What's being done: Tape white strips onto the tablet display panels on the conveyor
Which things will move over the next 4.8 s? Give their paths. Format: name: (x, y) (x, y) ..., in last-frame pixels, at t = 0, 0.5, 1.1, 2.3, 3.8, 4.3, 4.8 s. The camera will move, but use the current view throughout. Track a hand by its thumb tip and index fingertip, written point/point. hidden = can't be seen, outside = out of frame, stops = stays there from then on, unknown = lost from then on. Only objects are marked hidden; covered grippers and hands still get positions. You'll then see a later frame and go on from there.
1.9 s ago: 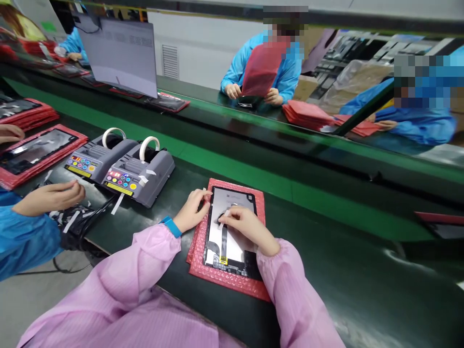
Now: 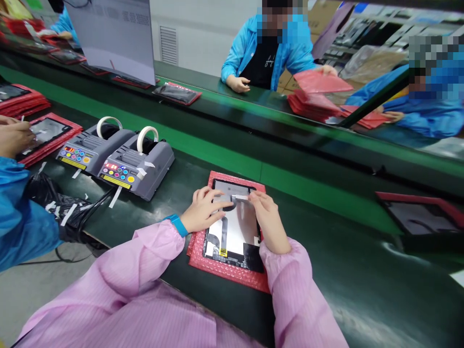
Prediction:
tablet display panel: (234, 225) (234, 225) (234, 225) (236, 138) (185, 117) stops
red bubble wrap sleeve: (232, 231) (232, 231) (232, 231) (237, 140) (186, 123) stops
tablet display panel: (420, 217) (420, 217) (420, 217) (420, 217) hidden (329, 168) (316, 169)
red bubble wrap sleeve: (420, 213) (420, 213) (420, 213) (420, 213) hidden (343, 177) (329, 181)
white tape strip: (226, 196) (236, 201) (236, 204) hidden hidden hidden hidden
left hand: (224, 212)/(231, 206) (227, 216)/(234, 208) (226, 217)/(235, 207) (208, 181)/(204, 170) (214, 188)/(219, 185) (215, 188)/(219, 186) (220, 193)/(223, 188)

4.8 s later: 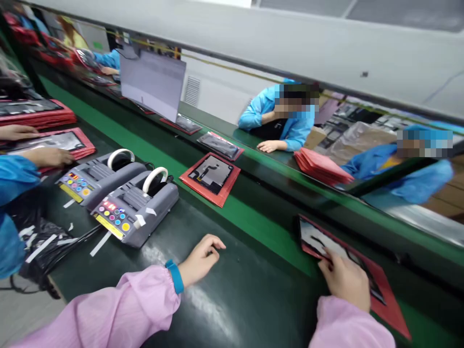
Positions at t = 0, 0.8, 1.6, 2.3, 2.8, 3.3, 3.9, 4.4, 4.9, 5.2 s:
tablet display panel: (338, 257) (229, 239) (212, 270) (223, 267) (243, 277) (236, 298) (220, 302) (212, 308) stops
red bubble wrap sleeve: (349, 271) (240, 257) (207, 296) (215, 299) (206, 308) (210, 324) (215, 311) stops
white tape strip: (100, 244) (100, 244) (100, 244) (100, 244) (100, 244) (100, 244) (100, 244) (100, 244) (64, 214) (103, 248)
left hand: (220, 254)/(225, 249) (216, 240)/(213, 227) (208, 238)/(205, 226) (209, 236)/(207, 229) (202, 246)/(200, 233) (204, 243)/(204, 228) (195, 236)/(200, 227) (156, 267)/(162, 255) (65, 224)/(70, 231) (63, 199)/(48, 199)
right hand: (324, 255)/(319, 247) (248, 266)/(246, 255) (242, 276)/(244, 263) (249, 270)/(253, 253) (272, 283)/(270, 266) (271, 302)/(274, 276) (250, 302)/(241, 287) (250, 307)/(248, 292) (264, 304)/(256, 291) (263, 304)/(255, 292)

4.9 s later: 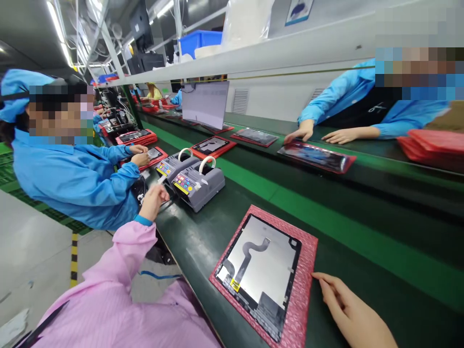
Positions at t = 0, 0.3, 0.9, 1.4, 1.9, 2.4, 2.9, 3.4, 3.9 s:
white tape strip: (162, 180) (180, 198) (240, 257) (253, 247) (249, 242) (244, 243) (244, 238) hidden hidden
white tape strip: hidden (143, 174) (192, 187) (248, 203) (245, 203) (249, 212) (252, 222) (268, 235) (265, 236)
left hand: (162, 185)/(163, 191) (159, 176)/(152, 176) (233, 257)/(240, 264) (248, 220)/(257, 209) (247, 242)/(259, 212) (246, 256)/(262, 227) (246, 233)/(253, 223) (250, 241)/(262, 243) (250, 248)/(258, 251)
right hand: (318, 282)/(313, 276) (316, 280)/(310, 275) (251, 260)/(249, 253) (251, 239)/(255, 253) (245, 241)/(248, 253) (244, 241)/(251, 241) (265, 227)/(262, 226) (278, 237)/(279, 250) (271, 240)/(271, 251)

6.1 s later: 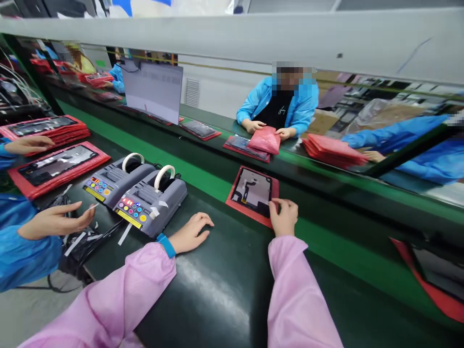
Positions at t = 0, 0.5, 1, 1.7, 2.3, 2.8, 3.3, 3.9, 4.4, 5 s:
red bubble wrap sleeve: (253, 195) (257, 204) stops
tablet display panel: (441, 274) (441, 274) (441, 274) (441, 274) (441, 274) (400, 256) (342, 250) (251, 242) (258, 288) (259, 286)
red bubble wrap sleeve: (432, 282) (432, 282) (432, 282) (432, 282) (432, 282) (402, 263) (339, 255) (248, 243) (259, 296) (242, 292)
white tape strip: (125, 234) (125, 234) (122, 233) (195, 239) (265, 246) (263, 261) (245, 229) hidden hidden hidden
white tape strip: hidden hidden hidden hidden (256, 221) (250, 222) (233, 212) (234, 210) (235, 208) (219, 197)
left hand: (208, 232)/(214, 227) (188, 255)/(191, 252) (119, 238)/(119, 235) (94, 202)/(80, 201) (257, 257)/(249, 230) (257, 258)/(248, 232) (254, 258)/(238, 217) (232, 235)/(232, 228) (236, 243)/(243, 237) (225, 229)/(219, 205)
right hand: (271, 203)/(273, 201) (274, 216)/(269, 212) (278, 217)/(273, 210) (273, 219)/(266, 215) (319, 237)/(310, 228) (403, 275)/(384, 263) unknown

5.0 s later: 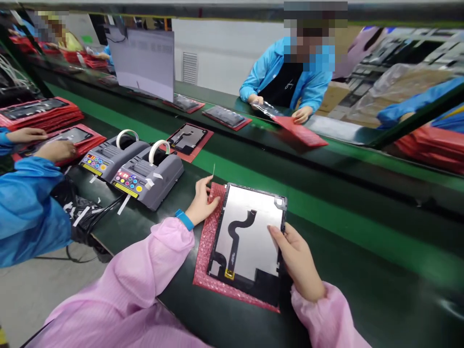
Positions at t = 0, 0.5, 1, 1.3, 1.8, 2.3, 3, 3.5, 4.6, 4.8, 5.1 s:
tablet display panel: (248, 244) (234, 238) (229, 239) stops
white tape strip: hidden hidden (226, 204) (225, 212) (222, 224) (221, 222) (219, 226) (219, 228) (217, 220) stops
white tape strip: (214, 170) (218, 173) (231, 184) (232, 193) hidden hidden hidden hidden hidden hidden hidden
left hand: (219, 200)/(214, 178) (215, 193)/(213, 183) (225, 204)/(224, 193) (223, 204)/(231, 195) (218, 202)/(225, 188) (218, 213)/(232, 192) (223, 225)/(233, 196) (222, 229)/(234, 197) (222, 237)/(237, 206) stops
right hand: (271, 226)/(265, 217) (249, 222)/(252, 223) (246, 195)/(243, 193) (242, 191)/(241, 194) (221, 221)/(225, 226) (220, 222)/(223, 228) (219, 220)/(223, 228) (220, 220)/(221, 227) stops

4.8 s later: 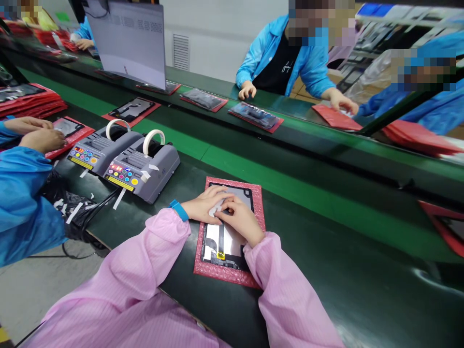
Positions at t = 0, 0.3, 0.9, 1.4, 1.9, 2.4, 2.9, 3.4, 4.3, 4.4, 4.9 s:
white tape strip: hidden hidden (227, 192) (226, 191) (230, 190) (232, 203) (229, 202) stops
left hand: (221, 224)/(235, 196) (221, 225)/(235, 196) (222, 216)/(231, 188) (219, 202)/(223, 185) (221, 195)/(225, 183) (227, 216)/(231, 202) (226, 216)/(230, 202) (227, 216)/(229, 201) (225, 213)/(226, 206) (225, 213)/(227, 205) (224, 213)/(231, 200)
right hand: (216, 213)/(220, 214) (216, 213)/(220, 213) (232, 195)/(232, 190) (237, 192)/(230, 192) (239, 191)/(236, 196) (234, 198)/(238, 208) (230, 199)/(234, 207) stops

